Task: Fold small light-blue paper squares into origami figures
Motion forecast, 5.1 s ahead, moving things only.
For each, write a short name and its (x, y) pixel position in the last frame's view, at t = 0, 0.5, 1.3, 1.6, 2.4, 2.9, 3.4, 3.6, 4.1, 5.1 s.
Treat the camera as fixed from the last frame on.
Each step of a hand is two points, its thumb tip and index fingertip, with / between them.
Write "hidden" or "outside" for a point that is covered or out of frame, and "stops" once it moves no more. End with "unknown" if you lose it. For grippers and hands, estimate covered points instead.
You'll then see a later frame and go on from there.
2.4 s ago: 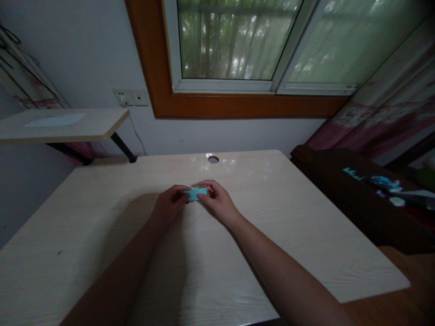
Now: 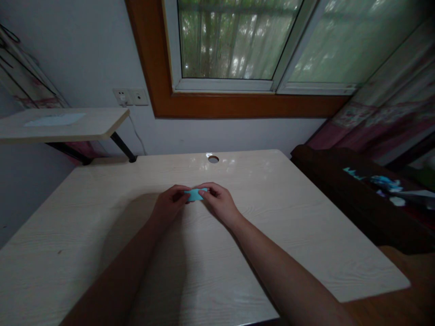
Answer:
right hand: (201, 192)/(198, 189) (201, 193)/(199, 188) (200, 193)/(199, 189) (200, 193)/(199, 189) (201, 194)/(200, 185) (201, 194)/(199, 186) (201, 193)/(198, 191) (201, 193)/(199, 191) (200, 194)/(199, 189) (205, 190)/(209, 180)

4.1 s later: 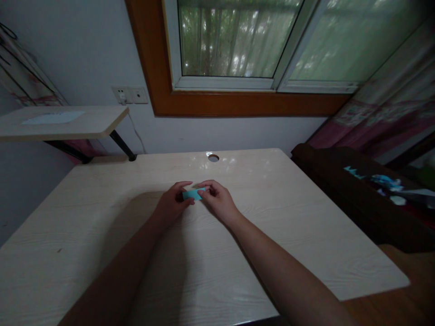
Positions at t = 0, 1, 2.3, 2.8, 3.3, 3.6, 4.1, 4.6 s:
left hand: (194, 200)/(191, 183) (189, 193)/(186, 182) (189, 193)/(190, 189) (188, 191)/(185, 180) (193, 201)/(188, 186) (194, 202)/(189, 189) (194, 202)/(190, 190) (195, 204)/(191, 192)
right hand: (200, 192)/(199, 187) (205, 188)/(209, 178) (202, 192)/(204, 180) (200, 191)/(200, 194) (202, 190)/(202, 194) (202, 191)/(203, 195) (201, 192)/(201, 195) (200, 197)/(201, 201)

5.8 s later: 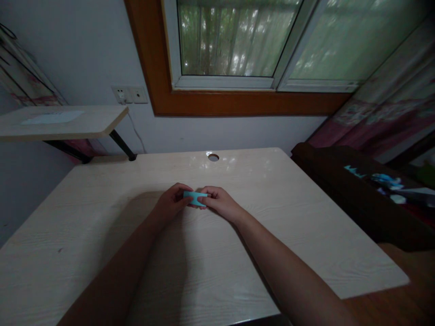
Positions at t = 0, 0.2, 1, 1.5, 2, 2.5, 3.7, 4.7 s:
left hand: (193, 199)/(191, 192) (194, 198)/(192, 193) (193, 197)/(192, 202) (191, 194)/(190, 199) (184, 187)/(184, 191) (186, 188)/(190, 188) (190, 192)/(192, 190) (191, 195)/(190, 193)
right hand: (198, 199)/(201, 202) (198, 199)/(199, 200) (197, 199)/(197, 200) (200, 195)/(199, 197) (201, 195)/(195, 185) (200, 190)/(198, 193) stops

